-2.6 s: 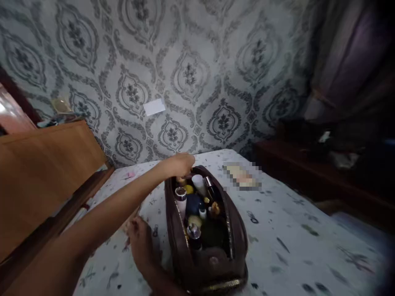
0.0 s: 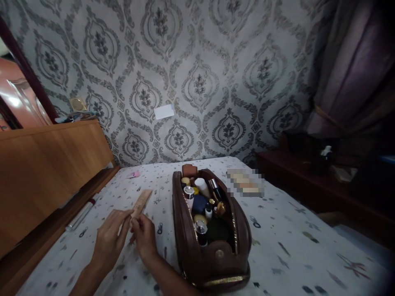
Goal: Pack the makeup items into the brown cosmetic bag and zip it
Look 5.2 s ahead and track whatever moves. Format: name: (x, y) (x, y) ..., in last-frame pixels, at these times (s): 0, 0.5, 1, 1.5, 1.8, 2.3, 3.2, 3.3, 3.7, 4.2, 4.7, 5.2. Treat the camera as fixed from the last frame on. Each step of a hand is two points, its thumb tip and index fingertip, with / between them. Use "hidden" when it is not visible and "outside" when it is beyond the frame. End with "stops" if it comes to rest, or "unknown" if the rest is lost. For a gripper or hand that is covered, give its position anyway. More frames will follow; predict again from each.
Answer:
pink and white cosmetic tube: (133, 175) (133, 175) (133, 175) (133, 175) (133, 175) (133, 175) hidden hidden hidden (150, 155) (168, 167) (139, 206)
left hand: (129, 218)/(135, 213) (129, 223)/(134, 219) (132, 222)/(136, 220) (132, 221)/(137, 220) (132, 221)/(138, 219) (131, 221)/(138, 219) (133, 176)/(138, 171) (136, 175)/(140, 170) (133, 175)/(138, 175) (149, 151)/(146, 149) (165, 159)/(162, 158) (130, 203)/(133, 192)
right hand: (132, 217)/(131, 224) (134, 220)/(130, 225) (136, 219)/(129, 221) (137, 219)/(129, 220) (137, 219)/(130, 223) (135, 218)/(132, 225) (131, 219)/(129, 231) (133, 220)/(128, 231) (132, 218)/(128, 230) (132, 220)/(130, 231) (135, 213)/(130, 226) (144, 210)/(136, 219)

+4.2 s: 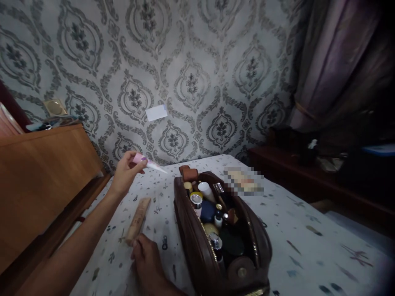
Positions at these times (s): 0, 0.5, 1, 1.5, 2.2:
pink and white cosmetic tube: (148, 164) (174, 177) (139, 223) (125, 230) (134, 226)
left hand: (148, 159)/(142, 156) (168, 168)/(163, 166) (129, 222)/(130, 207) (114, 227)/(118, 213) (118, 221)/(125, 215)
right hand: (132, 240)/(131, 253) (136, 232)/(130, 248) (146, 227)/(137, 238) (139, 239)/(140, 222) (141, 227)/(139, 242)

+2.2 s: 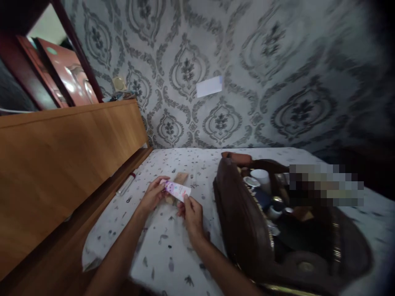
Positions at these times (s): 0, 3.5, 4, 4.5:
pink and white cosmetic tube: (177, 190) (246, 170) (244, 170) (240, 168)
left hand: (164, 183)/(168, 180) (254, 174)/(249, 170) (248, 172)/(243, 169) (221, 155)/(222, 154)

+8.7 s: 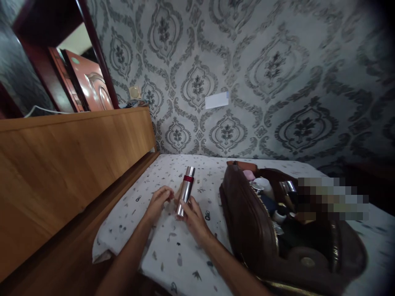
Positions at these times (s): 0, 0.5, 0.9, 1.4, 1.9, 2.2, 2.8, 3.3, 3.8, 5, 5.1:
silver bottle with red band: (185, 192) (177, 197) (176, 196) (174, 198) (173, 199) (168, 202) (173, 201) (185, 211) (182, 210) stops
left hand: (170, 190)/(173, 195) (164, 185)/(169, 187) (165, 186)/(169, 189) (167, 188)/(171, 190) (166, 188)/(170, 189) (157, 181)/(163, 178) (157, 183)/(162, 179) (167, 189)/(167, 196) (162, 186)/(169, 187) (166, 189)/(169, 185) (163, 185)/(169, 190)
right hand: (181, 199)/(179, 197) (175, 205)/(175, 206) (174, 206)/(173, 206) (172, 208)/(173, 207) (170, 210)/(172, 208) (168, 214)/(167, 207) (179, 214)/(177, 208) (191, 224)/(189, 212) stops

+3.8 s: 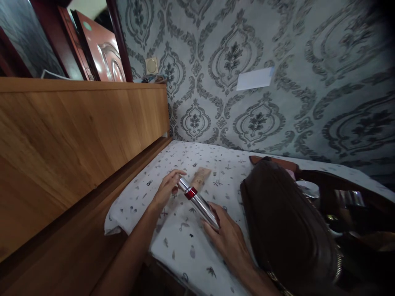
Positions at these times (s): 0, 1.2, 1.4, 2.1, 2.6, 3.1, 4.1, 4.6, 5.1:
left hand: (180, 175)/(185, 177) (184, 179)/(186, 174) (180, 174)/(185, 179) (184, 178)/(188, 178) (183, 176)/(185, 181) (185, 179)/(183, 183) (184, 183)/(188, 177) (184, 183)/(188, 174) (183, 177)/(186, 179)

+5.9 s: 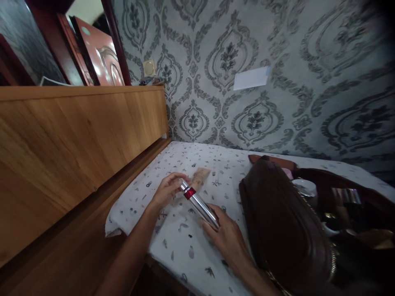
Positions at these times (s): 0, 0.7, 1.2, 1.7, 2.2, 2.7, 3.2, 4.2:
silver bottle with red band: (200, 205) (202, 202) (199, 204) (199, 205) (199, 208) (200, 214) (199, 205) (200, 204)
right hand: (206, 219)/(202, 209) (205, 216)/(204, 208) (204, 219)/(201, 210) (204, 219)/(201, 210) (199, 219)/(199, 216) (203, 212)/(202, 221) (201, 215)/(200, 217) (201, 215)/(200, 213)

